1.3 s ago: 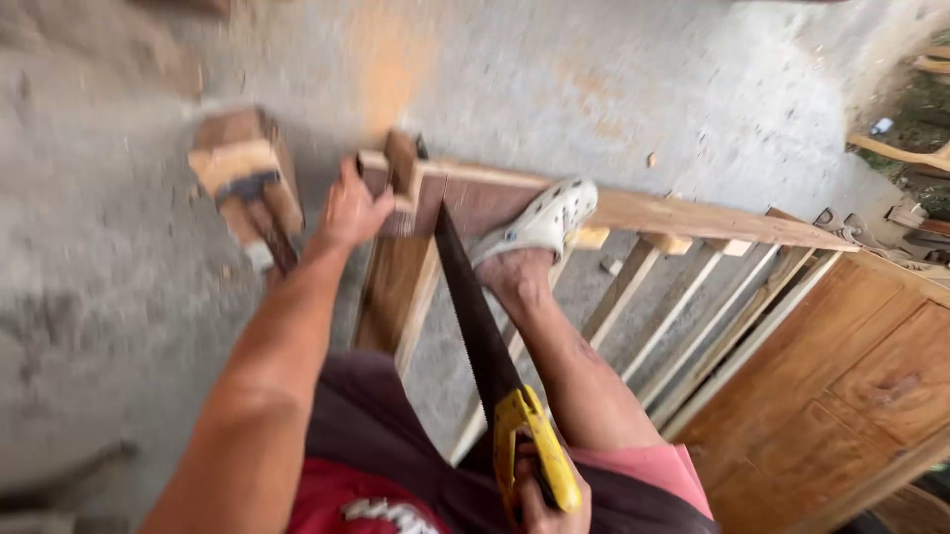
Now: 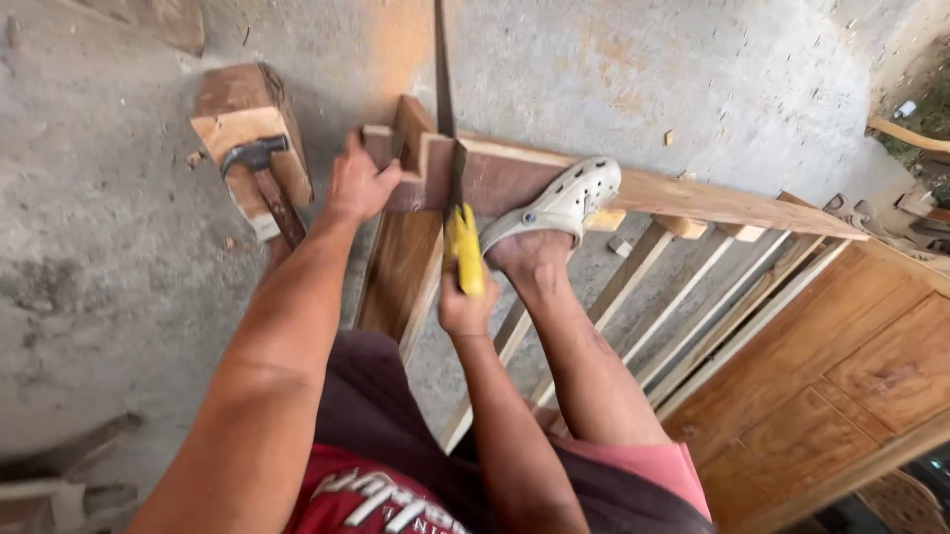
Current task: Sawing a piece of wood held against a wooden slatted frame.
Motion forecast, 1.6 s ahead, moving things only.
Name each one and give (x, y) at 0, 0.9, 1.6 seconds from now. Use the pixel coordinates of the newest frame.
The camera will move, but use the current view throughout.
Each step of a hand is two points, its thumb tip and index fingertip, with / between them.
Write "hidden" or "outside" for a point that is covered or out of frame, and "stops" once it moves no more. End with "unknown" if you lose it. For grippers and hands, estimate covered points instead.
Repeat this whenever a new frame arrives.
hand saw with yellow handle: (457, 178) (697, 353) (646, 358)
notched wood block: (408, 171) (470, 236) (447, 258)
left hand: (396, 181)/(350, 147) (466, 211)/(460, 175) (453, 231)/(460, 218)
right hand: (447, 278)/(453, 264) outside/(708, 522) (615, 484)/(633, 457)

